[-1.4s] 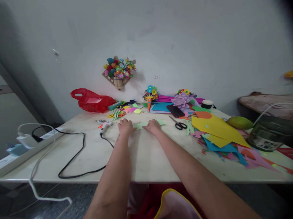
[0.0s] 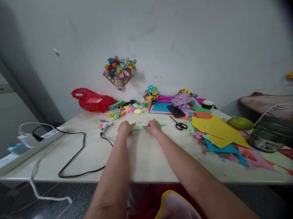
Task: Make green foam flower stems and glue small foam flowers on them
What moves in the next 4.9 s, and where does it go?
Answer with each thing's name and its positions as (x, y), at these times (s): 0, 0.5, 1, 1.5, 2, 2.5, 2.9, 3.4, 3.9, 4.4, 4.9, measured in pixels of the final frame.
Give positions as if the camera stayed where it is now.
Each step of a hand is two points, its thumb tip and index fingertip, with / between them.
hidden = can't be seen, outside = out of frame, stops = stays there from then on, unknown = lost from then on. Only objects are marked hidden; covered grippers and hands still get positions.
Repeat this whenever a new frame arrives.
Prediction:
light green paper strip: (141, 125) (142, 125) (140, 124) (142, 122) (142, 123) (142, 122) (139, 118) (139, 118) (139, 117) (139, 118) (145, 124)

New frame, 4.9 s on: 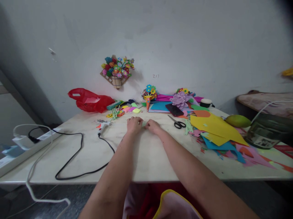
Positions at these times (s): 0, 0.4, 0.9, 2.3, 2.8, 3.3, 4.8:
light green paper strip: (144, 123) (145, 125) (148, 125) (149, 123) (149, 123) (150, 124) (152, 123)
left hand: (142, 122)/(143, 122) (144, 126)/(144, 125) (146, 127)/(145, 127) (149, 125)/(146, 125) (149, 126)/(147, 126) (149, 125)/(147, 127) (152, 125)/(148, 127)

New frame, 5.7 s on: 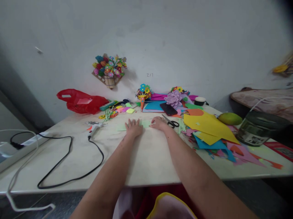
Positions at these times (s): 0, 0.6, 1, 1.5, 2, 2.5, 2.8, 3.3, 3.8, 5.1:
left hand: (142, 125)/(138, 120) (143, 125)/(139, 120) (142, 125)/(139, 120) (141, 125)/(138, 120) (136, 121)/(134, 117) (137, 124)/(138, 121) (140, 126)/(141, 124) (142, 126)/(143, 126) (142, 127)/(143, 127) (141, 127)/(140, 127)
right hand: (150, 126)/(152, 124) (146, 126)/(147, 120) (145, 126)/(147, 120) (152, 122)/(152, 120) (148, 125)/(146, 127) unknown

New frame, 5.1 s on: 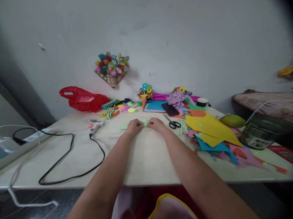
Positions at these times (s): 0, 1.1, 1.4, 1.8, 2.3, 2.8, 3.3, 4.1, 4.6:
right hand: (147, 125)/(148, 126) (146, 125)/(149, 127) (145, 124)/(149, 126) (146, 125)/(149, 127) (150, 124)/(153, 126) (151, 125)/(155, 126) (151, 124)/(156, 123) (151, 123)/(152, 120) (151, 124)/(151, 120)

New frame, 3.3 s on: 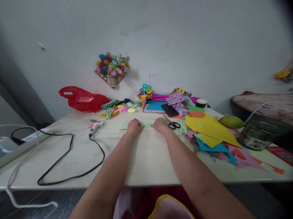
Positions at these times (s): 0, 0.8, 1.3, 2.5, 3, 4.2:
light green paper strip: (146, 123) (147, 123) (147, 124) (142, 125) stops
right hand: (151, 125)/(155, 123) (150, 123)/(152, 121) (151, 124)/(151, 121) (146, 126)/(145, 126) (144, 126)/(145, 127) (142, 126)/(147, 125)

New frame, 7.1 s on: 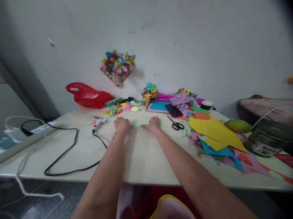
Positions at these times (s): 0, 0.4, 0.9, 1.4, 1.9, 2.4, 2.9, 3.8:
left hand: (133, 126)/(128, 124) (139, 124)/(134, 116) (133, 125)/(131, 119) (130, 116)/(129, 111) (136, 120)/(136, 120) (141, 125)/(140, 125) stops
right hand: (142, 126)/(150, 122) (142, 125)/(149, 120) (142, 125)/(149, 121) (142, 125)/(148, 121) (149, 121)/(147, 121) (148, 126)/(147, 128) stops

